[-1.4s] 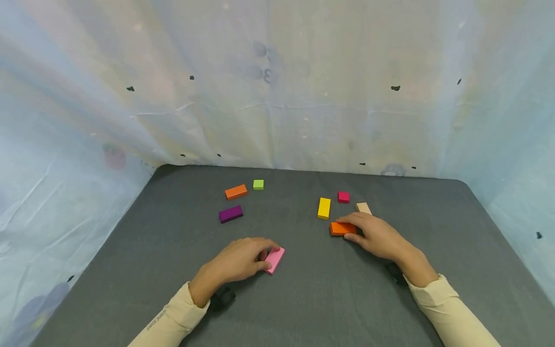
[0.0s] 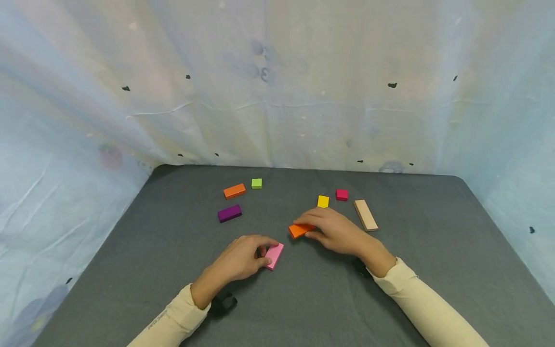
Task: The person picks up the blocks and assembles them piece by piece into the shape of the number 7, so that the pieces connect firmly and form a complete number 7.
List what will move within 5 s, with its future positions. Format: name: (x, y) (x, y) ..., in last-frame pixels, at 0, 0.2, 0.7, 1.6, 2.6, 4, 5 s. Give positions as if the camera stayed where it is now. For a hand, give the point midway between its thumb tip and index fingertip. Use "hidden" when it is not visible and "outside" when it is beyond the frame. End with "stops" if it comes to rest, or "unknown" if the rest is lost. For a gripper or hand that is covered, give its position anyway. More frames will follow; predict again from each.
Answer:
orange rectangular block: (301, 229) (294, 222) (288, 230) (284, 235) (290, 238) stops
left hand: (271, 256) (270, 255) (269, 256) (271, 257) (280, 259) stops
right hand: (296, 230) (289, 226) (285, 230) (280, 237) (285, 240) (283, 246) (333, 220)

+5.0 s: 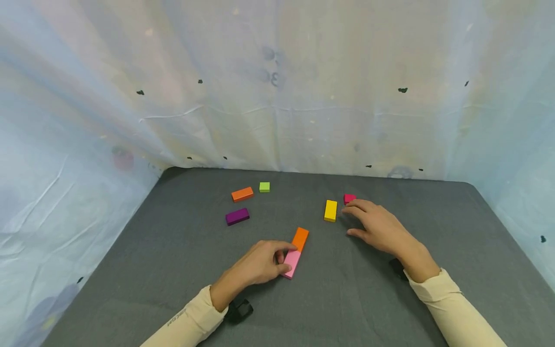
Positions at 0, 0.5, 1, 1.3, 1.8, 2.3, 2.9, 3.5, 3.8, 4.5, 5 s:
long natural wood block: (374, 219) (373, 219) (375, 220) (376, 219) (377, 220) (378, 220) (377, 219) (377, 219) (378, 219) (372, 206) (340, 207)
right hand: (342, 224) (363, 217) (370, 222) (376, 220) (373, 223) (373, 222) (372, 221) (371, 219) (371, 220) (366, 207) (335, 209)

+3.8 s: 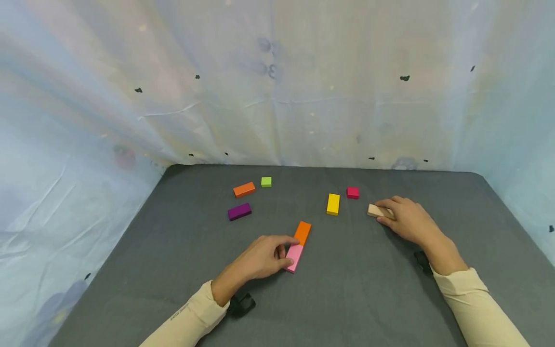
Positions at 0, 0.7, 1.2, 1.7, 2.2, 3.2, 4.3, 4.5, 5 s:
long natural wood block: (381, 212) (375, 199) (341, 201) (323, 206) (315, 211) (309, 215) stops
right hand: (374, 214) (369, 200) (337, 203) (320, 207) (312, 211) (305, 217) stops

